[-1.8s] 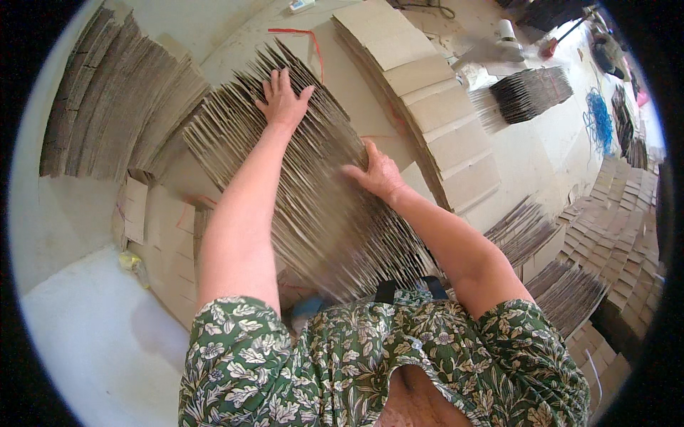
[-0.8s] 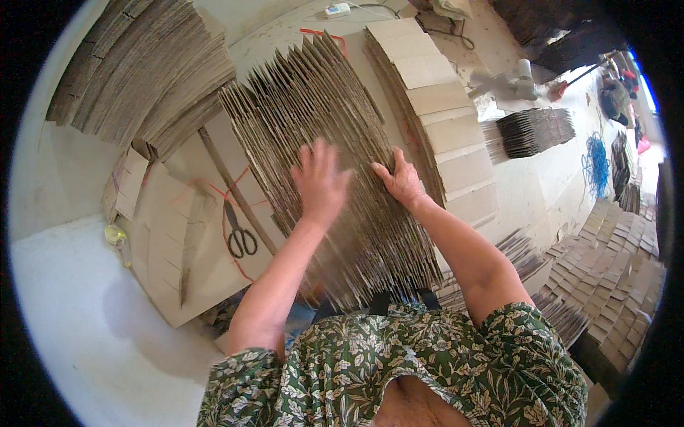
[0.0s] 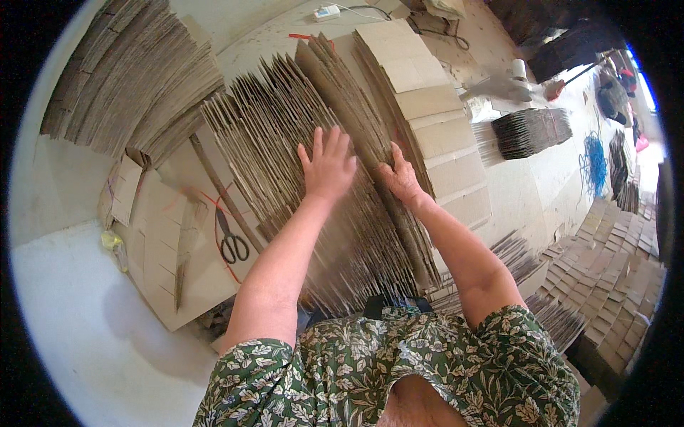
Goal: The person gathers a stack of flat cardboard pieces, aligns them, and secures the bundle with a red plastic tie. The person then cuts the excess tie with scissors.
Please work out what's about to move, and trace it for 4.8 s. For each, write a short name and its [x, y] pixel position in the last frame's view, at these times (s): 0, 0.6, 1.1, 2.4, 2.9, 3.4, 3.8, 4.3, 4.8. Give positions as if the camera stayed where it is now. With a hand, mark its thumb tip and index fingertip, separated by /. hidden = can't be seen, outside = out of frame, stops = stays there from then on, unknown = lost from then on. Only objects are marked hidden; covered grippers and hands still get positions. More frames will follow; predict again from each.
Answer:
right hand: [376, 167]/[393, 143] [381, 190]/[385, 158] [373, 187]/[388, 157] [366, 185]/[392, 143] [381, 184]/[398, 140] [358, 208]/[383, 159] [373, 200]/[398, 155] [376, 182]/[401, 139] [361, 181]/[377, 140]

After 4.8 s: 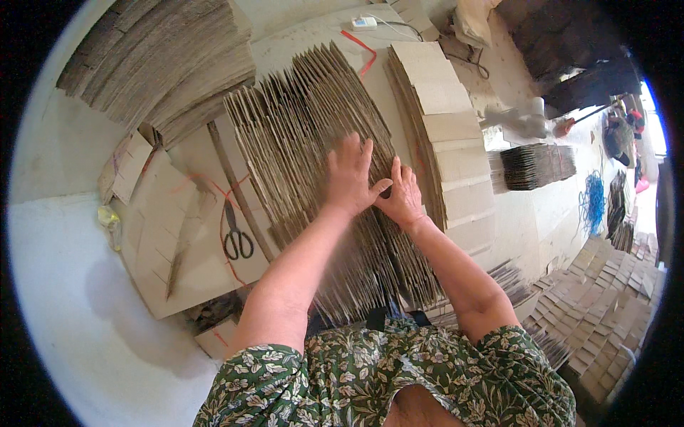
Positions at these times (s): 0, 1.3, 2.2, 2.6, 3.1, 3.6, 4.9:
stack of flat cardboard pieces: [337, 184] [350, 180] [344, 184] [345, 187] [348, 186] [347, 188] [357, 187]
left hand: [387, 180]/[367, 141] [315, 194]/[293, 186] [299, 196]/[291, 203] [329, 195]/[285, 192] [322, 191]/[275, 190] [339, 184]/[277, 181] [346, 180]/[287, 174]

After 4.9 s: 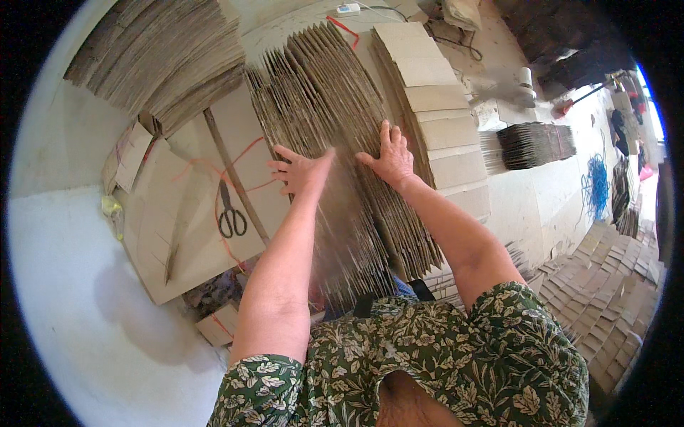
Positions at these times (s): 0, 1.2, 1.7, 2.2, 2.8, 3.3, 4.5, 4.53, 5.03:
stack of flat cardboard pieces: [342, 160] [345, 159] [345, 155] [343, 160] [337, 160] [331, 167] [328, 151] [329, 150] [310, 141]
left hand: [331, 153]/[274, 151] [329, 155]/[272, 151] [329, 154]/[272, 150] [328, 158]/[272, 152] [331, 155]/[274, 150] [274, 179]/[271, 179] [286, 176]/[284, 174] [286, 175]/[284, 173] [255, 150]/[237, 139]
right hand: [359, 157]/[388, 121] [372, 166]/[398, 122] [382, 161]/[404, 116] [381, 155]/[399, 110] [363, 174]/[383, 130] [360, 167]/[395, 121] [360, 142]/[369, 132] [361, 143]/[373, 130] [340, 168]/[375, 121]

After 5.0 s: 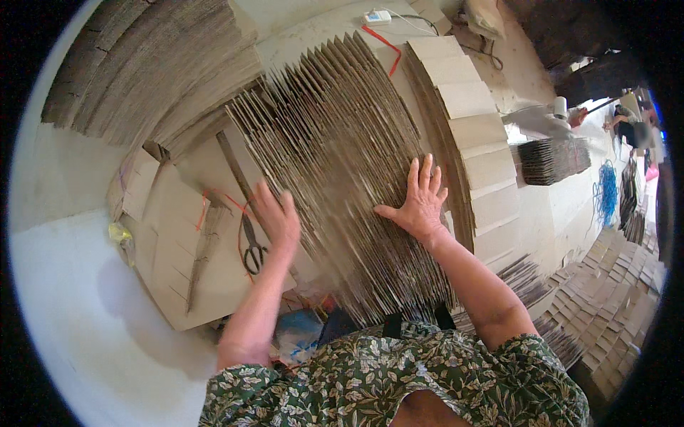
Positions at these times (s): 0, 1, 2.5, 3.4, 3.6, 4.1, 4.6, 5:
stack of flat cardboard pieces: [347, 181] [343, 185] [364, 183] [368, 186] [367, 190] [365, 191] [347, 186] [357, 196]
left hand: [284, 192]/[261, 178] [273, 59]/[271, 60] [325, 222]/[320, 210] [334, 213]/[310, 205] [307, 216]/[327, 206] [320, 221]/[315, 209] [307, 212]/[297, 214] [322, 222]/[303, 219]
right hand: [379, 211]/[417, 159] [383, 211]/[416, 159] [405, 176]/[423, 149] [401, 172]/[405, 160] [403, 170]/[405, 162] [402, 180]/[401, 170] [379, 176]/[385, 167] [394, 194]/[397, 182]

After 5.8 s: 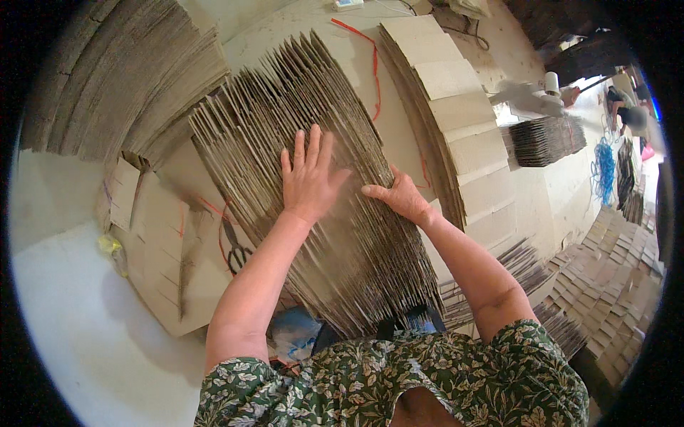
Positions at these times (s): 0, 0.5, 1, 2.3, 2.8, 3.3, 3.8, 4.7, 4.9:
stack of flat cardboard pieces: [323, 187] [321, 188] [326, 188] [322, 189] [322, 189] [331, 188] [334, 182] [318, 200] [314, 199]
left hand: [350, 169]/[329, 132] [347, 166]/[319, 126] [351, 162]/[320, 123] [345, 159]/[315, 124] [338, 157]/[307, 126] [291, 214]/[280, 209] [297, 226]/[286, 210] [320, 178]/[297, 147] [353, 150]/[347, 122]
right hand: [365, 188]/[375, 165] [356, 203]/[394, 150] [369, 199]/[401, 151] [355, 213]/[393, 158] [353, 212]/[395, 156] [364, 206]/[402, 152] [383, 200]/[386, 185] [342, 172]/[352, 160] [338, 176]/[354, 160]

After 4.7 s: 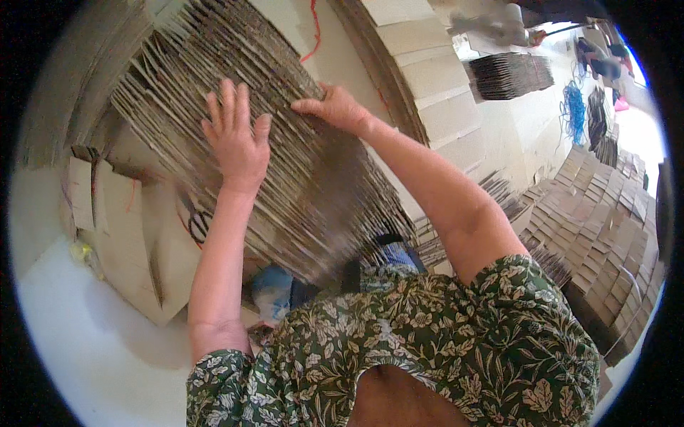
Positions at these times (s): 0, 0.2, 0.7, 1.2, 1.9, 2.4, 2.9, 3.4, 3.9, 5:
stack of flat cardboard pieces: [273, 139] [269, 138] [266, 119] [277, 89] [277, 99] [257, 118] [238, 142] [257, 132] [251, 134] [249, 130]
red plastic tie: [317, 32] [317, 32] [319, 29] [331, 32] [326, 53] [303, 46] [221, 75] [201, 147] [219, 136] [217, 139]
left hand: [270, 113]/[242, 85] [303, 81]/[294, 54] [304, 90]/[293, 73] [300, 96]/[289, 79] [299, 98]/[289, 78] [302, 96]/[293, 73] [294, 105]/[279, 84] [248, 172]/[225, 172] [251, 172]/[239, 166] [262, 199]/[255, 194]
right hand: [294, 105]/[305, 94] [290, 111]/[307, 96] [319, 48]/[329, 50] [319, 46]/[315, 47] [336, 78]/[334, 81] [316, 77]/[314, 79] [250, 81]/[250, 81] [214, 136]/[217, 133] [217, 167]/[213, 169] [211, 167]/[210, 164]

